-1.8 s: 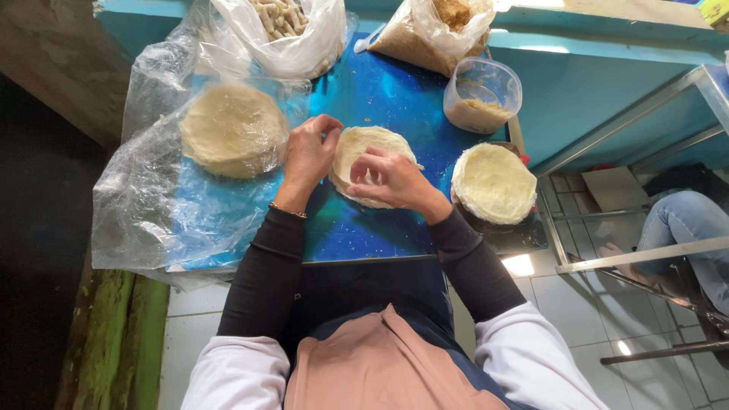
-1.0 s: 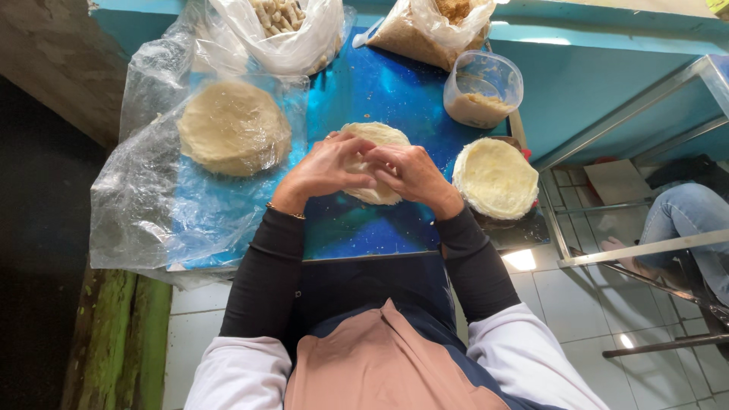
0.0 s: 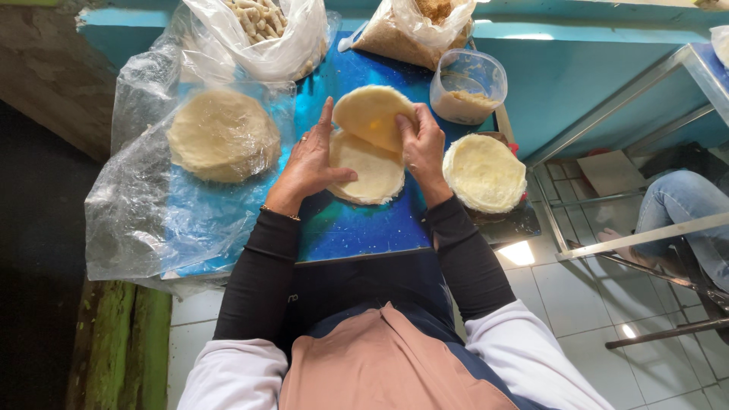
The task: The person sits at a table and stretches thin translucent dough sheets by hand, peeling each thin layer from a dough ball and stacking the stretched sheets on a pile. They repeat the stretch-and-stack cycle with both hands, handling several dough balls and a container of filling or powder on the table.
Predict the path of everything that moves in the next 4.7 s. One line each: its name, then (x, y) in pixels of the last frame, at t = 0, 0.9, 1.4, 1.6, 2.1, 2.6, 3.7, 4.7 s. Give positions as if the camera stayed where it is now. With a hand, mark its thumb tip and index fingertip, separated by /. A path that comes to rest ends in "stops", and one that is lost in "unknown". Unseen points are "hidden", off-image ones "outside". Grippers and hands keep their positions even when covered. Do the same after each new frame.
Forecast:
layered round dough piece: (374, 117) (341, 118) (350, 125) (352, 124) (364, 140) (366, 136) (361, 142) (360, 142)
left hand: (353, 180)/(326, 98) (294, 98)/(341, 95) (318, 106)/(363, 113) (322, 108)/(368, 116) (339, 118)/(366, 117) (322, 114)/(350, 111) (331, 125)/(335, 113) (345, 134)/(347, 114)
right hand: (399, 114)/(402, 111) (361, 161)/(358, 146) (348, 160)/(353, 150) (350, 156)/(354, 150) (368, 130)/(374, 124) (396, 113)/(397, 101) (408, 112)/(408, 104) (652, 244)/(647, 240)

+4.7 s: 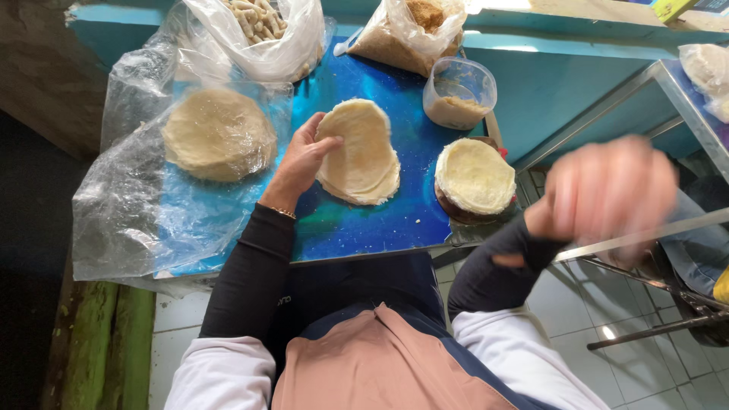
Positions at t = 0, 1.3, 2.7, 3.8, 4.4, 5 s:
layered round dough piece: (357, 148) (361, 151) (360, 139) (339, 117) (363, 159) (359, 158)
thin translucent dough sheet: hidden hidden (384, 127) (413, 127) (508, 159) (508, 192)
left hand: (342, 139)/(343, 120) (342, 131)/(343, 136) (358, 142)/(352, 129) (316, 117)/(306, 109) (342, 144)/(335, 133) (472, 178)/(470, 170)
right hand: (645, 242)/(641, 238) (358, 136)/(361, 138) (373, 115)/(380, 113) (435, 101)/(448, 107) (504, 117)/(514, 111) (512, 170)/(512, 164)

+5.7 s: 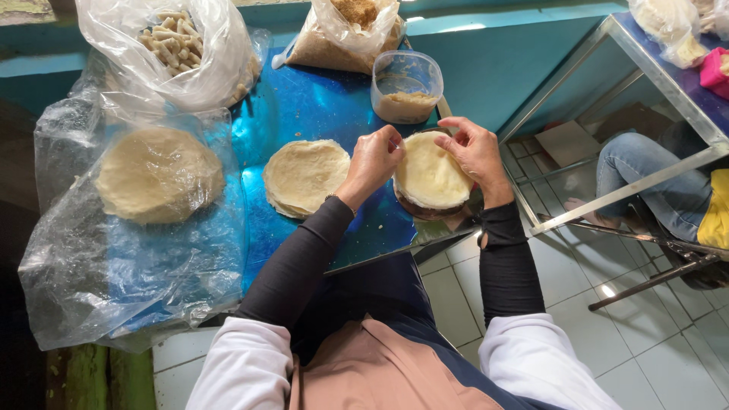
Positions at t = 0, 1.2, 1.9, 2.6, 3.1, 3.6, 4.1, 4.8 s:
layered round dough piece: (308, 175) (308, 175) (307, 174) (314, 150) (304, 155) (305, 156) (291, 134) (302, 146)
left hand: (400, 147)/(398, 143) (289, 140)/(288, 133) (267, 155)/(269, 148) (284, 137)/(300, 153) (273, 137)/(294, 141) (283, 149)/(289, 145) (285, 145)/(290, 144) (282, 142)/(288, 144)
right hand: (436, 140)/(442, 124) (415, 170)/(414, 159) (296, 208)/(300, 196) (318, 139)/(320, 138) (302, 154)/(305, 147) (302, 154)/(306, 147) (298, 152)/(303, 139) (300, 157)/(305, 148)

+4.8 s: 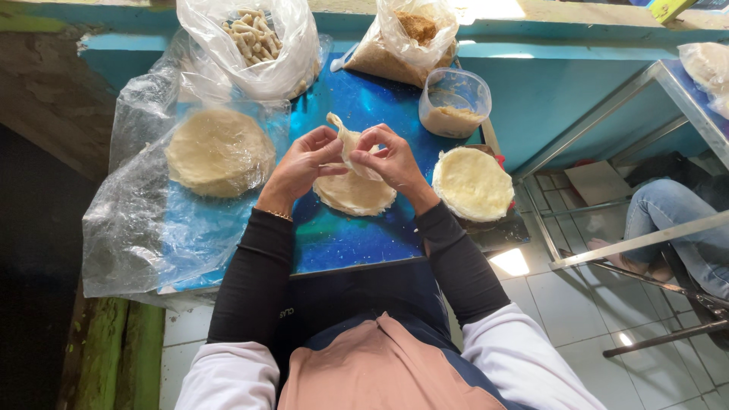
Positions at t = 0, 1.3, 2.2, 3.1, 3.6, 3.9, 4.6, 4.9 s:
layered round dough piece: (355, 147) (351, 154) (369, 125) (361, 150) stops
left hand: (339, 140)/(342, 143) (333, 147)/(341, 144) (372, 159)/(361, 134) (346, 140)/(348, 148) (354, 146)/(349, 147) (355, 150)/(350, 151) (352, 152)/(345, 151) (336, 143)/(334, 140)
right hand: (352, 156)/(358, 149) (356, 161)/(357, 154) (373, 138)/(371, 138) (359, 159)/(363, 155) (364, 147)/(364, 148) (362, 147)/(366, 147) (368, 141)/(366, 133) (377, 127)/(382, 113)

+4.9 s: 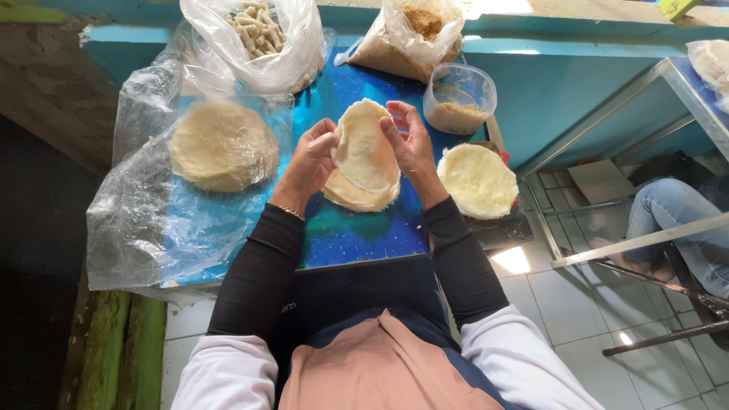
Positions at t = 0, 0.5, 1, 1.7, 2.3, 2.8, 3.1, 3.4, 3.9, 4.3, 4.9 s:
left hand: (339, 139)/(338, 136) (341, 136)/(344, 134) (351, 143)/(347, 143) (350, 145)/(344, 143) (358, 156)/(352, 152) (358, 154)/(353, 149) (358, 144)/(349, 139) (352, 145)/(346, 138) (358, 146)/(352, 133) (346, 146)/(347, 127) (360, 140)/(359, 128)
right hand: (381, 123)/(386, 108) (387, 120)/(397, 109) (354, 152)/(366, 147) (369, 143)/(369, 146) (373, 136)/(378, 136) (374, 145)/(378, 139) (365, 150)/(370, 144) (370, 146)/(370, 131) (373, 138)/(378, 132) (377, 126)/(382, 123) (361, 138)/(377, 126)

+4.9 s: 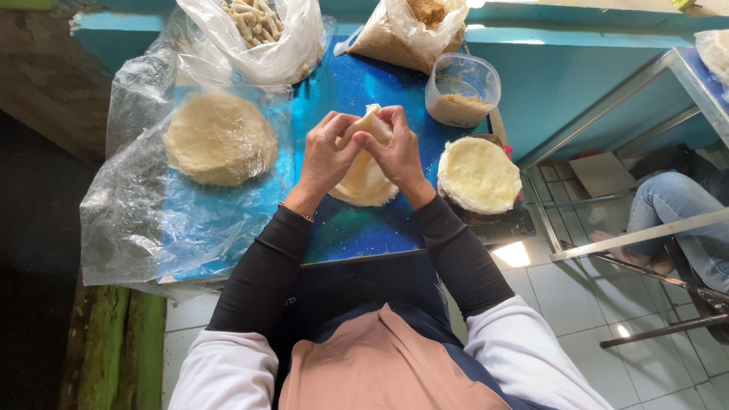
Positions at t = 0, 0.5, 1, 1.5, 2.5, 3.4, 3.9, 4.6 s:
layered round dough piece: (363, 141) (358, 141) (359, 132) (332, 124) (333, 134) (338, 135) (362, 151) (370, 136)
thin translucent dough sheet: hidden hidden (376, 131) (386, 133) (476, 173) stops
left hand: (361, 133)/(359, 121) (341, 127)/(338, 116) (350, 120)/(347, 110) (315, 102)/(313, 96) (325, 111)/(324, 106) (327, 109)/(329, 104) (349, 128)/(353, 119) (337, 134)/(344, 130)
right hand: (361, 131)/(377, 118) (381, 114)/(391, 113) (381, 117)/(389, 110) (399, 106)/(407, 111) (496, 136)/(494, 140) (504, 156)/(510, 149) (471, 145)/(490, 127) (379, 112)/(388, 102)

